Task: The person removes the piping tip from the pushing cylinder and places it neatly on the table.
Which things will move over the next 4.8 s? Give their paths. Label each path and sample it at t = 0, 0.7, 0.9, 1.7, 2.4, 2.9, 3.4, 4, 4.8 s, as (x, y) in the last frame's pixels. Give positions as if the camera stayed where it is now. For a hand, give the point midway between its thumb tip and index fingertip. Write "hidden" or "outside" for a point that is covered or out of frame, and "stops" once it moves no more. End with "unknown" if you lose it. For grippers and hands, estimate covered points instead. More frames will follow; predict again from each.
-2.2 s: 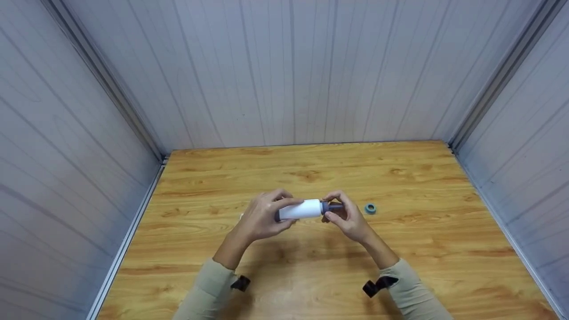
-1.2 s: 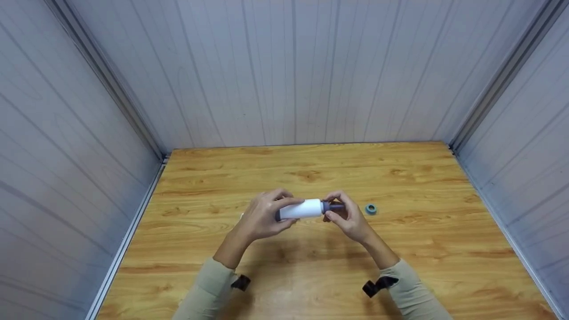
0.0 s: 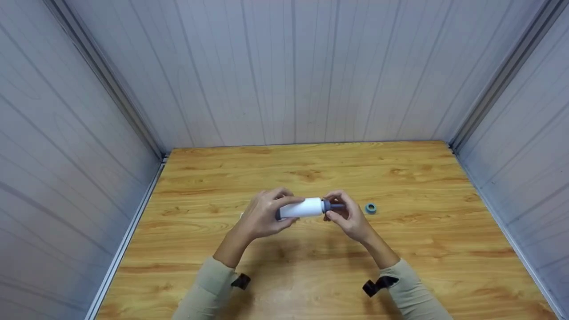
white pushing cylinder with gray collar: (296, 209) (296, 209) (297, 209) (294, 209) (287, 210) (284, 217) (282, 227) (280, 235) (276, 240)
left hand: (298, 208) (298, 208) (298, 208) (296, 208) (289, 210) (285, 217) (282, 226) (279, 234) (273, 239)

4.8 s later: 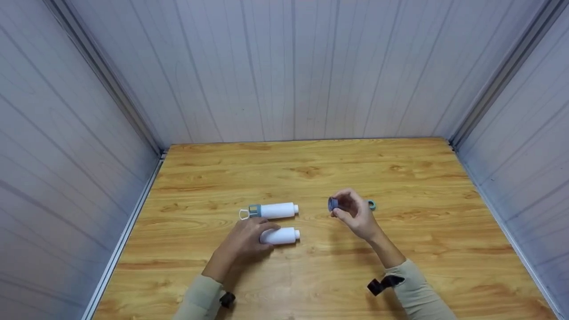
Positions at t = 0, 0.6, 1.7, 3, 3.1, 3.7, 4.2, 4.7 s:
gray screw ring: (333, 204) (333, 203) (331, 209) (317, 204) (317, 204) (314, 205) (310, 201) (309, 202)
gray piping tip: hidden hidden (340, 211) (326, 208) (326, 208) (322, 207) (319, 203) (318, 204)
left hand: (273, 236) (275, 234) (281, 210) (305, 202) (306, 202) (310, 204) (306, 200) (306, 200)
right hand: (331, 202) (332, 202) (327, 207) (315, 204) (315, 204) (312, 205) (316, 203) (318, 206)

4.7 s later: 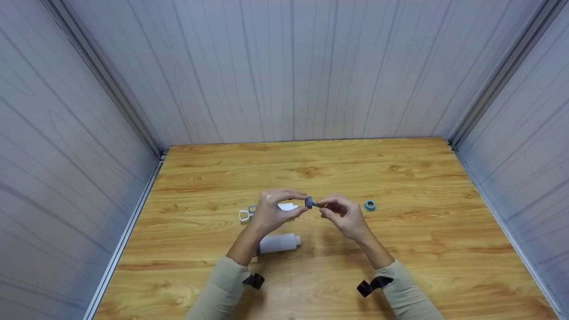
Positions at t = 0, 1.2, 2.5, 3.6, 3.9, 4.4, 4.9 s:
gray screw ring: (309, 203) (311, 205) (318, 205) (339, 207) (352, 207) (370, 205) (378, 204)
gray piping tip: (317, 204) (315, 205) (311, 206) (308, 207) (308, 206) (319, 204) (330, 208)
left hand: (305, 201) (305, 203) (309, 205) (300, 205) (300, 205) (310, 204) (321, 207)
right hand: (317, 206) (316, 205) (316, 205) (338, 207) (350, 208) (369, 205) (375, 204)

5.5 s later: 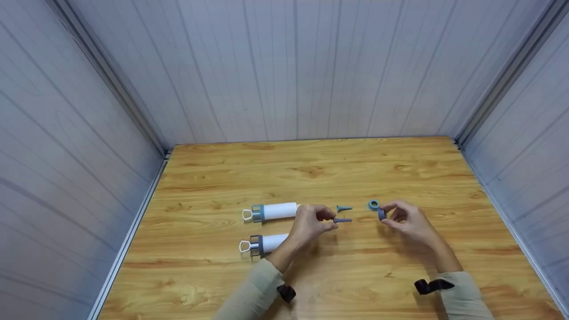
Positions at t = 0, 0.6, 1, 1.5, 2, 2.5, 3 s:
gray screw ring: (381, 213) (381, 224) (380, 228) (382, 230) stops
gray piping tip: (341, 220) (346, 230) (346, 233) stops
left hand: (333, 220) (338, 229) (339, 233) (339, 236) (340, 235) (340, 235) (339, 227)
right hand: (378, 214) (379, 223) (378, 226) (377, 229) (378, 231) (378, 231) (380, 221)

